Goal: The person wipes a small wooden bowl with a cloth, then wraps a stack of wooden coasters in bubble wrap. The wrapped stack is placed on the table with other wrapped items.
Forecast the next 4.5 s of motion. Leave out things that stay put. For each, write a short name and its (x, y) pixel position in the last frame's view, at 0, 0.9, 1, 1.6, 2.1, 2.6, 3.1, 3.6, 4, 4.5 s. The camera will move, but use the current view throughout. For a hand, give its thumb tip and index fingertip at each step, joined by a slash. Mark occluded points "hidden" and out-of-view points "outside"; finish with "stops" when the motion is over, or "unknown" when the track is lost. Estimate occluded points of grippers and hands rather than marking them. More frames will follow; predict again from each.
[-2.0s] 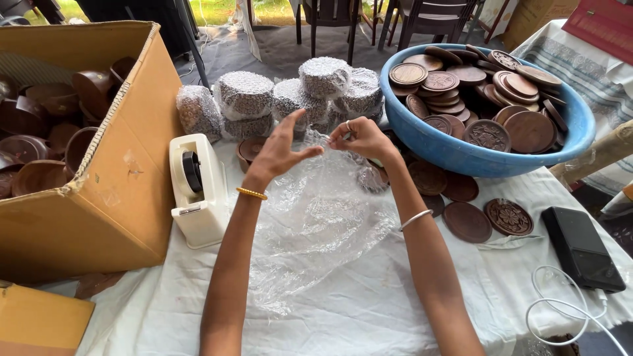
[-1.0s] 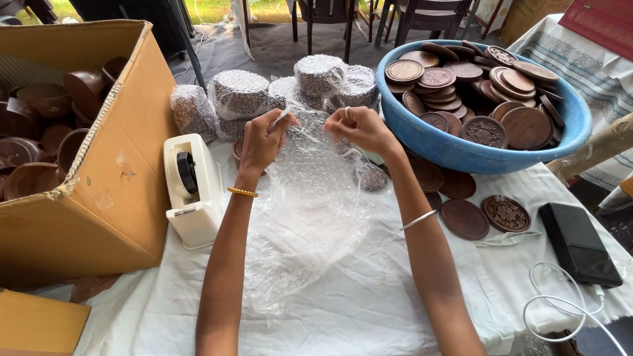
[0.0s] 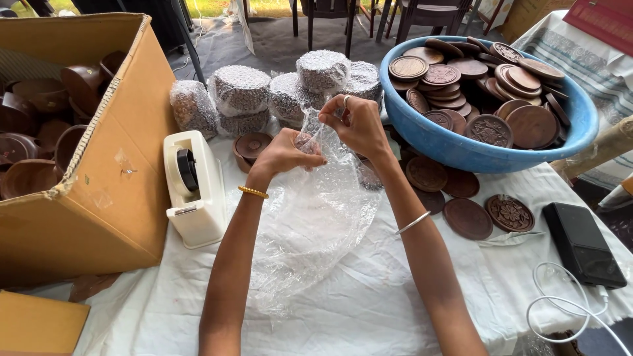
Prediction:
clear bubble wrap sheet: (313, 213) (307, 212) (307, 209) (301, 209) (304, 207) (293, 197) (284, 187) (269, 173) (276, 164) (282, 184)
scrap of clear tape: hidden hidden hidden hidden (343, 179) (427, 147) hidden hidden hidden hidden
left hand: (324, 161)/(317, 158) (314, 122)/(315, 127) (298, 112)/(300, 122) (294, 112)/(290, 118) (276, 113)/(269, 111) (256, 117)/(254, 114) (254, 103)/(256, 102) (251, 92)/(256, 94) (202, 80)/(208, 89) (299, 120)/(297, 110)
right hand: (320, 117)/(323, 113) (324, 122)/(327, 116) (323, 127)/(324, 122) (337, 184)/(333, 179) (384, 213)/(380, 211) (493, 116)/(487, 117) (341, 95)/(347, 93) (315, 170)/(309, 151) (330, 143)/(338, 129) (310, 137)/(326, 79)

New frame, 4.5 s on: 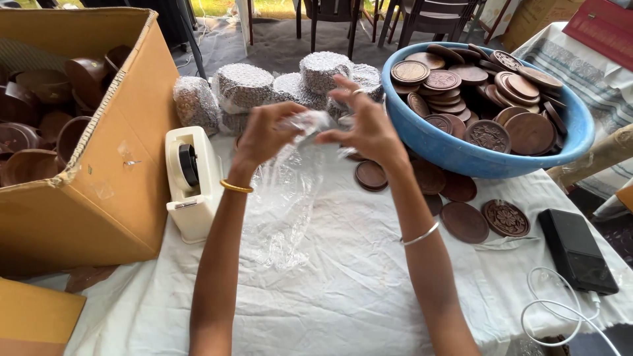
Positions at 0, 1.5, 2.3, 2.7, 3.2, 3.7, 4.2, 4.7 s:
clear bubble wrap sheet: (287, 183) (317, 117) (333, 158) (335, 159) (350, 163) (337, 173) (324, 196) (329, 194)
scrap of clear tape: hidden hidden hidden hidden hidden hidden (327, 118) (307, 117)
left hand: (306, 119)/(304, 109) (247, 100)/(239, 83) (324, 129)/(320, 106) (331, 121)/(326, 112) (344, 156)/(337, 154) (310, 177)/(311, 149) (330, 129)/(338, 118) (324, 128)/(302, 104)
right hand: (316, 137)/(334, 80) (412, 105)/(432, 93) (333, 113)/(335, 108) (334, 118)/(331, 117) (347, 102)/(346, 110) (392, 83)/(385, 74) (344, 118)/(328, 104) (331, 123)/(309, 118)

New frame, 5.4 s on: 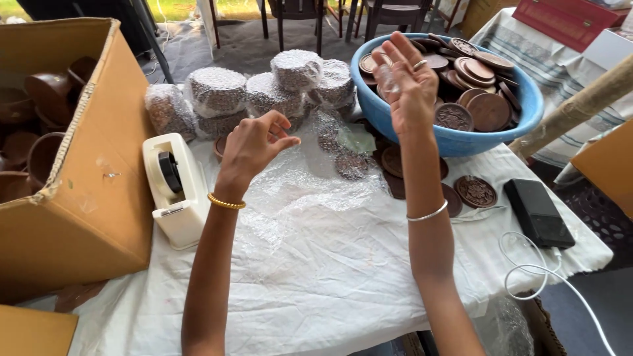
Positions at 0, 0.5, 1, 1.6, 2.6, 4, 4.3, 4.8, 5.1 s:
clear bubble wrap sheet: (297, 186) (297, 186) (297, 186) (297, 186) (297, 186) (326, 132) (298, 144) (306, 177) (302, 177)
left hand: (297, 142)/(287, 129) (296, 154)/(289, 131) (297, 169)/(290, 139) (297, 172)/(288, 142) (301, 182)/(276, 146) (249, 132)/(282, 129) (230, 126)/(231, 120) (232, 124)/(221, 105) (309, 181)/(296, 137)
right hand: (393, 61)/(394, 36) (537, 47)/(545, 30) (620, 83)/(602, 80) outside/(627, 115) (390, 103)/(384, 103) (359, 101)/(374, 94) (322, 124)/(333, 109) (295, 149)/(288, 133) (322, 150)/(323, 148)

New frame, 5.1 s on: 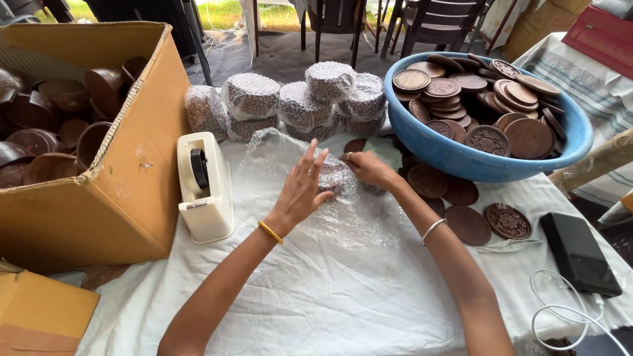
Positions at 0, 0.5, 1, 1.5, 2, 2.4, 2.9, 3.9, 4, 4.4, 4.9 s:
clear bubble wrap sheet: (326, 188) (333, 187) (335, 157) (321, 179) (325, 177) (327, 179) (328, 180) (330, 184) (331, 182) (333, 172) (335, 195)
stack of wooden coasters in a holder: (326, 181) (326, 181) (326, 181) (326, 181) (326, 181) (329, 181) (328, 181) (334, 184) (335, 182) (338, 173) (338, 180)
left hand: (332, 193)/(325, 149) (323, 203)/(296, 160) (318, 207)/(290, 178) (301, 192)/(273, 179) (340, 208)/(322, 151) (333, 212)/(308, 159) (331, 209)/(309, 164) (334, 200)/(308, 173) (335, 200)/(312, 169) (329, 190)/(312, 171) (326, 181)/(296, 195)
right hand: (348, 163)/(349, 161) (356, 149)/(354, 133) (346, 131)/(358, 106) (326, 176)/(335, 138) (343, 206)/(337, 156) (341, 213)/(340, 156) (334, 209)/(348, 165) (339, 203)/(352, 154) (343, 197)/(356, 152) (345, 185)/(358, 151) (350, 175)/(348, 168)

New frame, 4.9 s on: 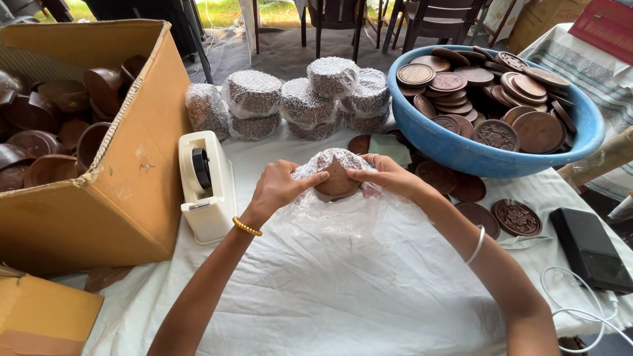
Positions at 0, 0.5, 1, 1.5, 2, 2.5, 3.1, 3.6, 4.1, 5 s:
clear bubble wrap sheet: (334, 193) (346, 205) (356, 203) (343, 188) (336, 201) (341, 196) (342, 190) (340, 185) (340, 184) (332, 180)
stack of wooden coasters in a holder: (335, 178) (338, 182) (339, 185) stops
left hand: (326, 179)/(295, 193) (321, 199)/(305, 155) (321, 211)/(338, 165) (323, 210)/(338, 172) (340, 208)/(335, 158) (333, 206)/(331, 170) (331, 193)/(332, 171) (344, 224)/(330, 167) (329, 189)/(331, 169) (333, 203)/(324, 160)
right hand: (350, 173)/(348, 166) (356, 201)/(367, 167) (387, 196)/(386, 171) (365, 152)/(359, 141) (347, 179)/(342, 156) (371, 209)/(363, 179) (356, 174)/(355, 164) (357, 180)/(356, 157) (354, 189)/(341, 174) (336, 165)/(349, 164)

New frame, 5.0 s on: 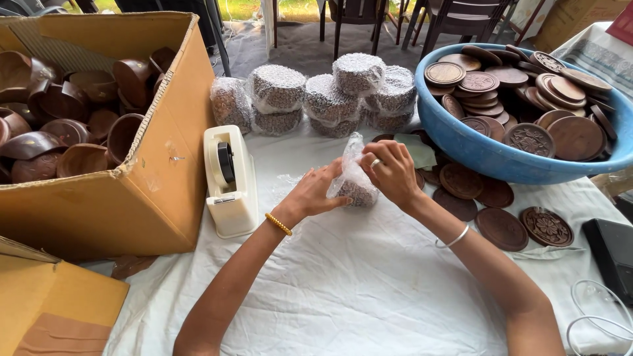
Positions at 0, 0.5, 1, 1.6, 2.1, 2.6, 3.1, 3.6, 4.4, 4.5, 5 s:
clear bubble wrap sheet: (351, 180) (352, 183) (354, 185) (350, 185) (342, 187) (338, 188) (342, 190) (343, 191) (346, 199) stops
stack of wooden coasters in a holder: (356, 189) (355, 189) (357, 188) (354, 187) (351, 196) (345, 204) stops
left hand: (351, 203)/(343, 159) (346, 202)/(331, 142) (348, 203)/(342, 143) (343, 185)/(316, 184) (333, 179)/(313, 187) (330, 172)/(331, 168) (327, 178)/(331, 164) (342, 183)/(331, 166) (344, 183)/(324, 161) (337, 186)/(333, 167) (350, 192)/(339, 170)
right hand: (356, 165)/(370, 164) (354, 196)/(348, 159) (352, 165)/(364, 156) (353, 166)/(353, 168) (351, 174)/(358, 169) (343, 185)/(355, 178) (338, 186)/(358, 157) (341, 179)/(355, 151) (353, 186)/(344, 174) (349, 187)/(347, 176) (358, 183)/(348, 172)

